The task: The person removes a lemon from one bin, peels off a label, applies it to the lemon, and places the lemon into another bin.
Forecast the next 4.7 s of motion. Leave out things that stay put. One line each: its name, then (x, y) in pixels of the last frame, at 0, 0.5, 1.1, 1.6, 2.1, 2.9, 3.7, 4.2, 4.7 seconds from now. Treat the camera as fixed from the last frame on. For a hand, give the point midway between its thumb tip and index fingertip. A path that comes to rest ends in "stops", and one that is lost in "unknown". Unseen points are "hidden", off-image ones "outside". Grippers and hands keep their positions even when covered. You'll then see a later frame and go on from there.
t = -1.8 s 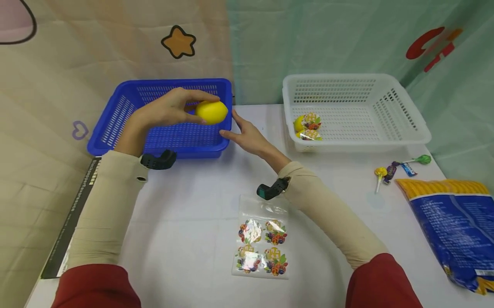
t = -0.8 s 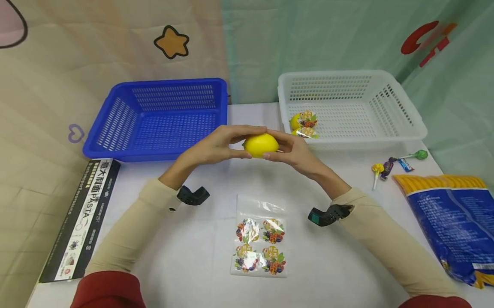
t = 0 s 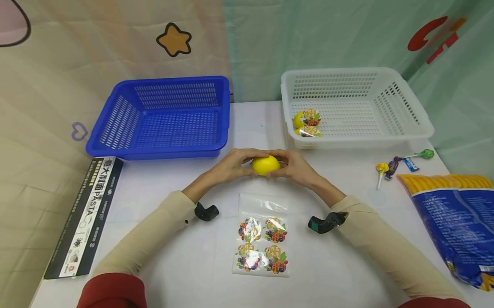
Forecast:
white sticker sheet: (262, 234) (262, 234) (262, 236) (262, 208) (266, 202) (273, 193) stops
colorful fruit label: (250, 229) (250, 229) (250, 229) (250, 204) (252, 198) (259, 186) stops
left hand: (262, 166) (260, 166) (261, 161) (261, 181) (260, 169) (257, 180) stops
right hand: (264, 164) (277, 162) (275, 209) (275, 187) (270, 204) (277, 193) stops

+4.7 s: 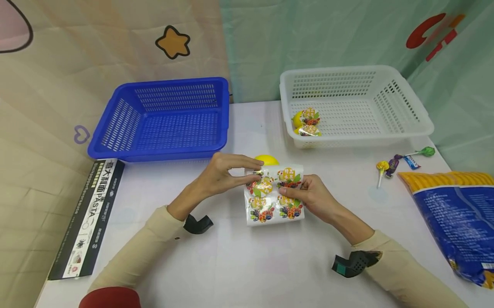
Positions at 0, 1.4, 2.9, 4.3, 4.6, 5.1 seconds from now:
yellow lemon: (266, 160) (266, 160) (258, 170) (268, 175) stops
white sticker sheet: (274, 195) (277, 196) (272, 220) stops
colorful fruit label: (259, 186) (258, 180) (257, 166) (266, 170) stops
left hand: (258, 177) (251, 177) (246, 166) (258, 169) (262, 174) (263, 173)
right hand: (277, 189) (279, 196) (255, 171) (262, 174) stops

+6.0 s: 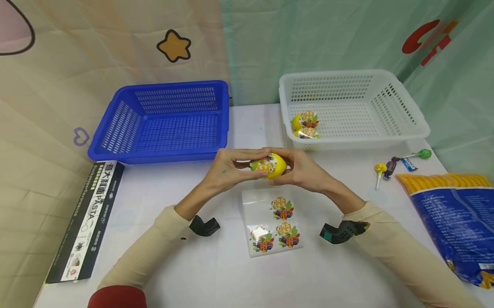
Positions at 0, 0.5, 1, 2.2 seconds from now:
yellow lemon: (271, 165) (269, 165) (277, 157) (339, 133)
colorful fruit label: (264, 165) (262, 165) (270, 156) (341, 132)
left hand: (265, 165) (263, 164) (273, 153) (342, 132)
right hand: (265, 166) (318, 140) unknown

